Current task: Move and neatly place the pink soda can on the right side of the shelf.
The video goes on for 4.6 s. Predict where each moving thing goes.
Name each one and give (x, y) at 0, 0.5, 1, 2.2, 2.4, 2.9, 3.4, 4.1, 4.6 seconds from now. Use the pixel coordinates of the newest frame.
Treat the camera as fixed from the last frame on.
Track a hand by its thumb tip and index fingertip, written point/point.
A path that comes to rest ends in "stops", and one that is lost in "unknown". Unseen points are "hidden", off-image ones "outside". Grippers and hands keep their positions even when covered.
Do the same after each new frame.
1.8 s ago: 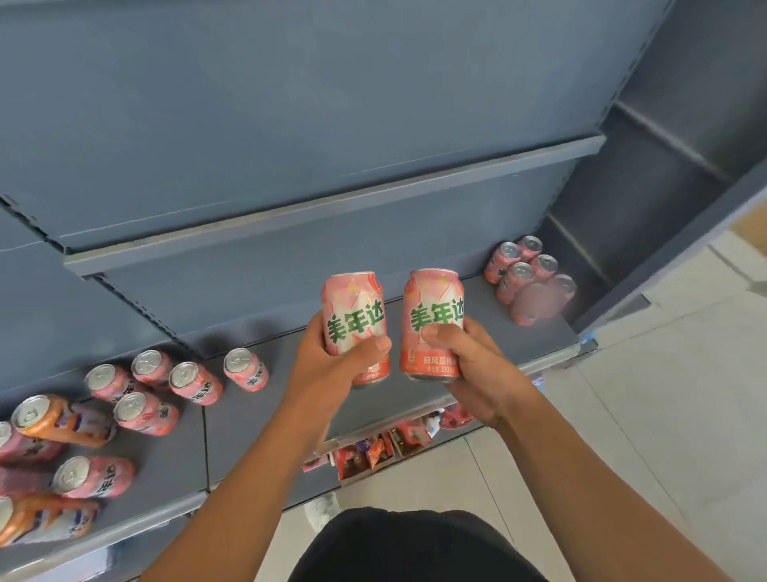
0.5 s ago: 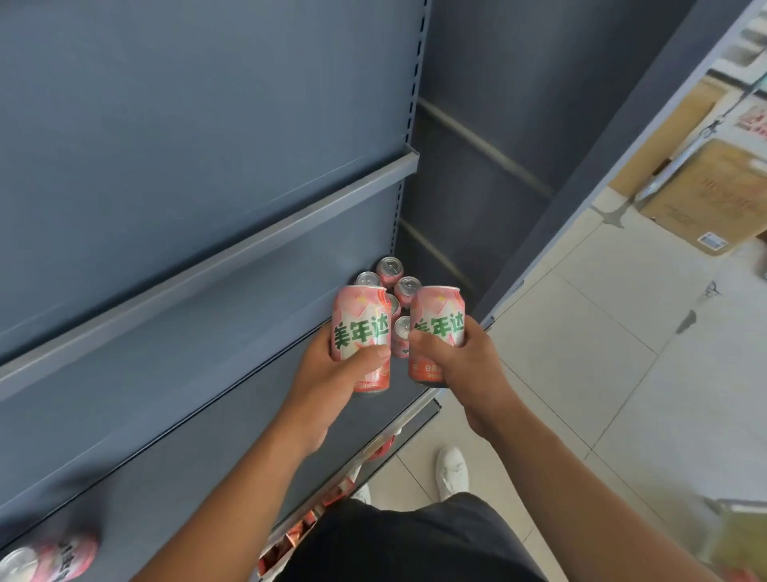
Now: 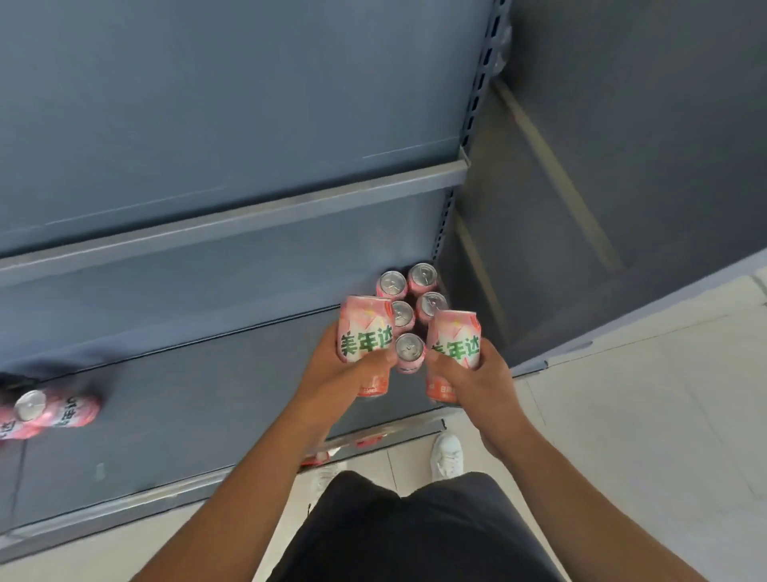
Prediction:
pink soda can: (367, 344) (396, 381) (410, 385) (418, 384) stops
pink soda can: (453, 354) (467, 374) (453, 371) stops
left hand: (398, 351)/(375, 324) (431, 401)/(388, 363) (436, 397)/(401, 374) (441, 392)/(407, 373) (436, 400)/(403, 372) (405, 412)/(374, 389) (347, 450)/(316, 427) outside outside
right hand: (428, 347)/(448, 340) (448, 394)/(457, 351) (432, 395)/(446, 360) (436, 391)/(454, 359) (440, 391)/(454, 354) (445, 399)/(447, 358) (385, 419)/(372, 383) outside outside

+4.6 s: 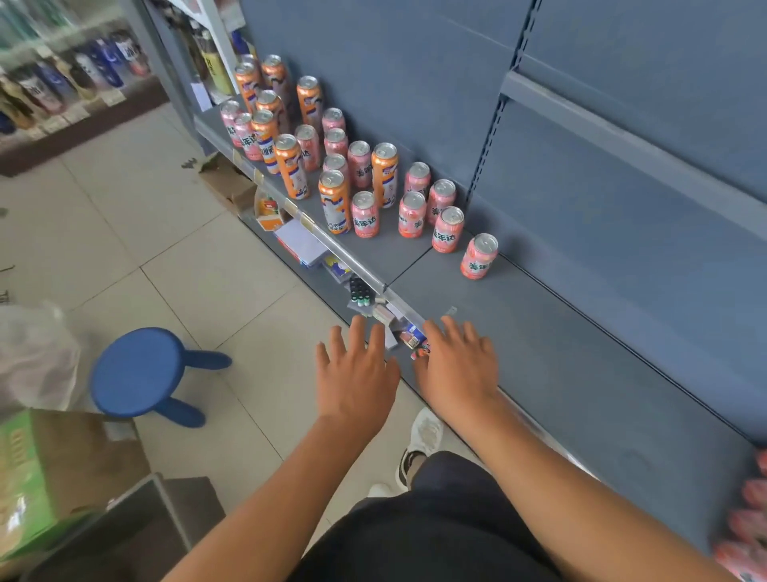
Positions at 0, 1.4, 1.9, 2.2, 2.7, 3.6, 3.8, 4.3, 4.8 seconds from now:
pink soda can: (448, 229) (448, 229) (447, 227) (436, 240) (431, 213) (552, 204) (624, 259) outside outside
pink soda can: (479, 256) (479, 256) (479, 253) (472, 267) (466, 261) (603, 259) (700, 328) outside outside
left hand: (389, 354)/(375, 322) (441, 235)/(430, 217) (449, 238)/(447, 222) (444, 246)/(438, 238) (442, 212)/(441, 211) (570, 219)/(562, 197) (646, 278)/(635, 248) outside outside
right hand: (421, 355)/(426, 332) (466, 257)/(491, 262) (458, 256)/(481, 251) (457, 261)/(478, 270) (461, 240)/(473, 262) (580, 234)/(614, 251) (676, 298)/(715, 315) outside outside

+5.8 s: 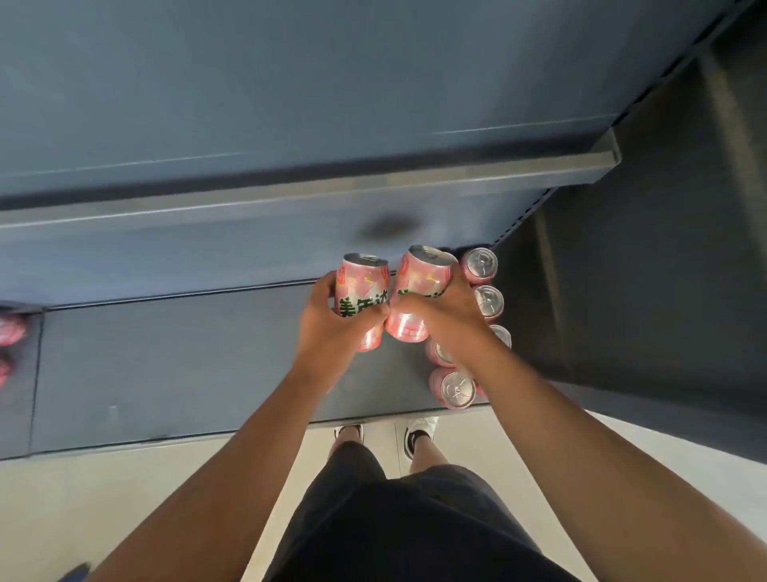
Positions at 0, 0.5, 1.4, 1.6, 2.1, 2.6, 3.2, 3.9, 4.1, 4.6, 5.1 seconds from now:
pink soda can: (362, 299) (358, 284) (367, 280) (364, 276) (365, 285) stops
pink soda can: (419, 292) (409, 275) (401, 274) (399, 274) (399, 280) stops
left hand: (385, 309)/(356, 276) (381, 298)/(353, 273) (385, 302)/(368, 273) (383, 300)/(362, 271) (378, 301)/(345, 278) (374, 359)/(350, 318) (218, 446)/(168, 417) outside outside outside outside
right hand: (394, 302)/(412, 267) (395, 291)/(409, 263) (391, 292)/(415, 262) (391, 291)/(414, 258) (405, 309)/(415, 271) (420, 339)/(420, 297) (270, 412)/(254, 362) outside outside outside outside

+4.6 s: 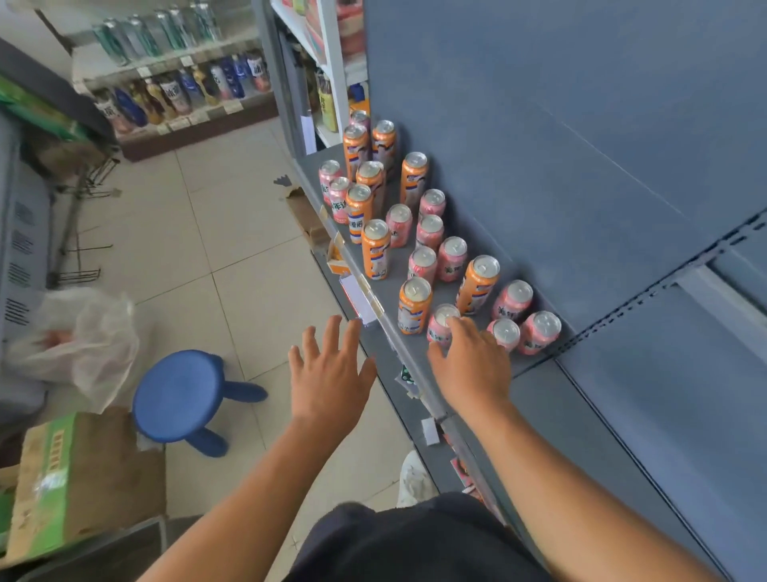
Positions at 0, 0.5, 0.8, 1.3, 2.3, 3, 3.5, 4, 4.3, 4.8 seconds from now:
pink soda can: (422, 265) (422, 265) (422, 265) (421, 263) (437, 195) (495, 196) (603, 356) outside outside outside
pink soda can: (442, 324) (442, 324) (442, 324) (445, 325) (491, 281) (546, 273) (670, 479) outside outside hidden
left hand: (373, 353)/(355, 316) (396, 265)/(389, 247) (405, 274)/(399, 265) (419, 284)/(421, 264) (456, 205)/(451, 201) (507, 219)/(511, 195) (617, 395)/(629, 342) outside outside outside
right hand: (436, 341)/(447, 331) (454, 297)/(472, 270) (446, 301)/(473, 296) (426, 330)/(459, 319) (479, 269)/(508, 279) (534, 253)/(559, 267) (670, 441)/(699, 475) outside outside unknown

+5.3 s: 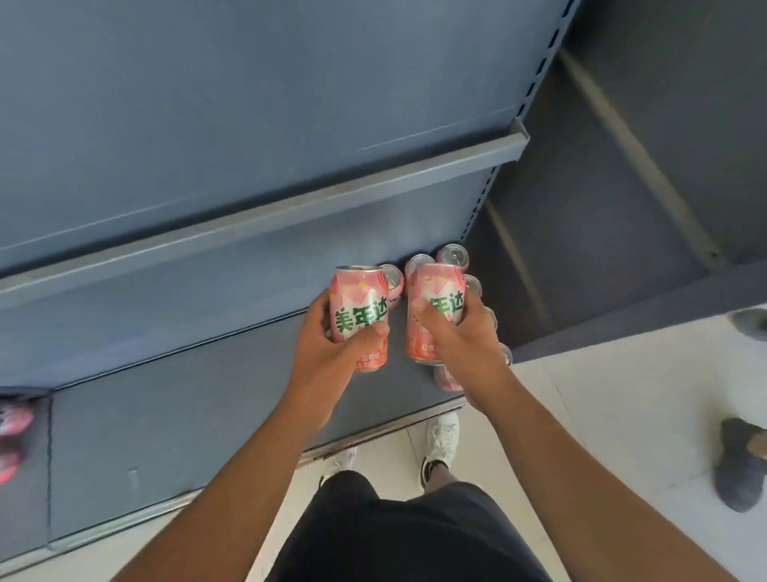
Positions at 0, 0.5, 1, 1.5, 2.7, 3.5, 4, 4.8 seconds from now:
pink soda can: (360, 317) (363, 332) (359, 324) (363, 326) (369, 327) stops
pink soda can: (435, 312) (417, 312) (392, 303) (396, 313) (394, 320) stops
left hand: (383, 328)/(354, 291) (386, 347)/(351, 315) (382, 341)/(358, 319) (383, 340)/(361, 316) (281, 453)/(231, 439) outside outside outside
right hand: (417, 296)/(436, 295) (399, 325)/(414, 288) (385, 321)/(391, 293) (393, 335)/(407, 300) (319, 404)/(304, 373) outside outside outside

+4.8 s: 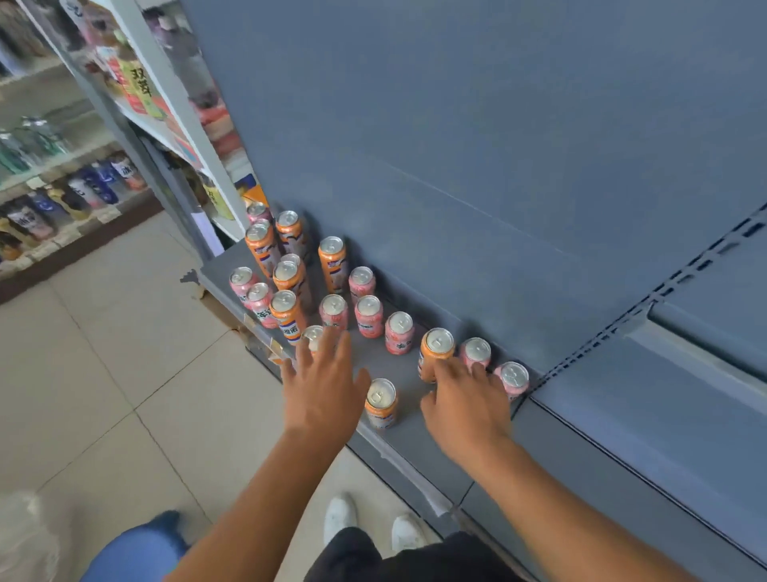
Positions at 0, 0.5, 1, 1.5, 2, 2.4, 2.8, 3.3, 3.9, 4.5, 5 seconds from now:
pink soda can: (399, 332) (399, 332) (399, 332) (399, 331) (395, 337) (388, 298) (389, 265) (424, 284) (599, 465) hidden hidden
pink soda can: (472, 404) (472, 404) (472, 404) (477, 407) (465, 406) (466, 373) (461, 326) (486, 326) outside hidden hidden
left hand: (360, 368)/(344, 335) (376, 311)/(375, 291) (392, 338)/(387, 317) (410, 342)/(396, 321) (404, 344)/(394, 326) (388, 288)/(395, 286) (385, 255)/(403, 259) (428, 293)/(445, 277) (635, 545)/(646, 476) unknown
right hand: (435, 394)/(436, 370) (444, 391)/(463, 361) (443, 402)/(489, 388) (452, 401)/(481, 406) (448, 394)/(471, 402) (455, 359)/(462, 364) (437, 301)/(452, 315) (493, 308)/(475, 306) outside/(686, 551) unknown

